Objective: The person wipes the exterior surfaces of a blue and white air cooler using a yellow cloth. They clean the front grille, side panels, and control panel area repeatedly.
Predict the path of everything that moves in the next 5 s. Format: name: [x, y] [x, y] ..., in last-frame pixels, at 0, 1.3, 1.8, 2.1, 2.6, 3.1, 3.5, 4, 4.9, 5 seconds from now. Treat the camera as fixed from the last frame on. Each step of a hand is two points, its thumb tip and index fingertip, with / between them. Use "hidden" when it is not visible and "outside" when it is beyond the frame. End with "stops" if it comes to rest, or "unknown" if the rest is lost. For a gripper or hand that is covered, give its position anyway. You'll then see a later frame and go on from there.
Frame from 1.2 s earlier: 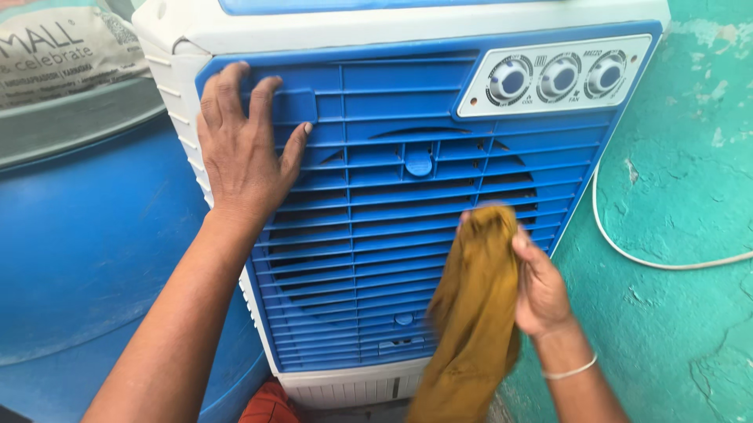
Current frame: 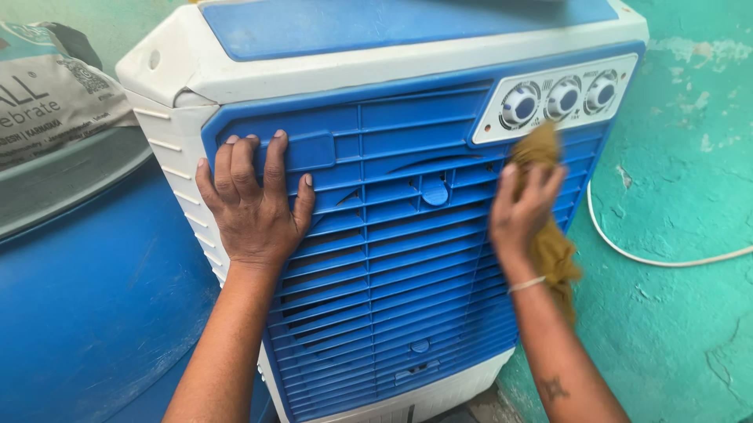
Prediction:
mustard yellow cloth: [548, 235] [508, 263] [538, 270] [511, 262] [517, 269] [527, 274] [530, 279] [527, 285] [532, 283] [511, 282]
left hand: [307, 177]/[279, 137] [305, 181]/[279, 142] [308, 183]/[280, 145] [306, 186]/[278, 145] [310, 190]/[283, 146] [305, 187]/[277, 145] [308, 185]/[278, 146] [308, 184]/[277, 143] [325, 215]/[320, 175] [327, 217]/[319, 175]
right hand: [510, 170]/[532, 161] [527, 163]/[546, 153] [588, 157]/[609, 148] [525, 185]/[535, 176] [521, 193]/[536, 184] [551, 173]/[572, 171] [583, 176]/[602, 173] [556, 193]/[568, 186] [563, 195]/[579, 192] [540, 211]/[556, 207]

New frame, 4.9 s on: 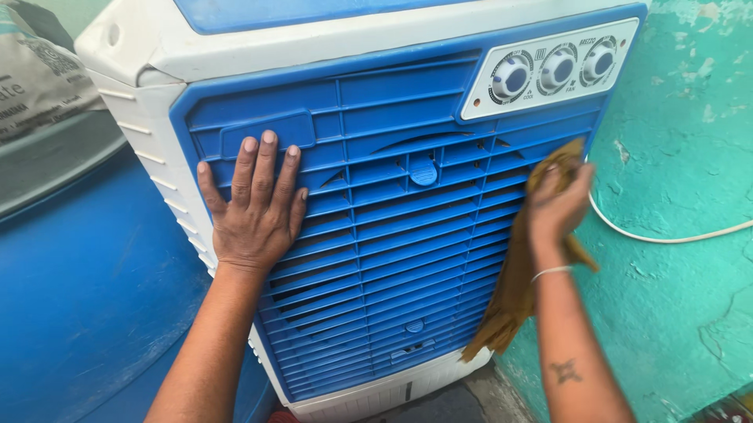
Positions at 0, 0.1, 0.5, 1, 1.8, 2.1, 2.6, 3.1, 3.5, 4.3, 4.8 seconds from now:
mustard yellow cloth: [520, 258] [498, 258] [515, 264] [524, 277] [513, 289] [519, 290] [511, 300] [502, 294] [503, 294] [500, 293] [495, 298]
left hand: [303, 192]/[296, 149] [306, 194]/[296, 150] [305, 212]/[294, 171] [308, 210]/[296, 169] [306, 209]/[294, 167] [307, 208]/[294, 169] [307, 209]/[293, 170] [305, 209]/[291, 172] [296, 214]/[287, 178] stops
right hand: [552, 168]/[568, 165] [528, 186]/[545, 181] [564, 168]/[580, 165] [560, 190]/[577, 182] [520, 227]/[528, 188] [517, 216]/[524, 181] [525, 210]/[531, 178] [513, 212]/[520, 182] [521, 209]/[533, 176] [512, 236]/[545, 204] [504, 217]/[511, 200]

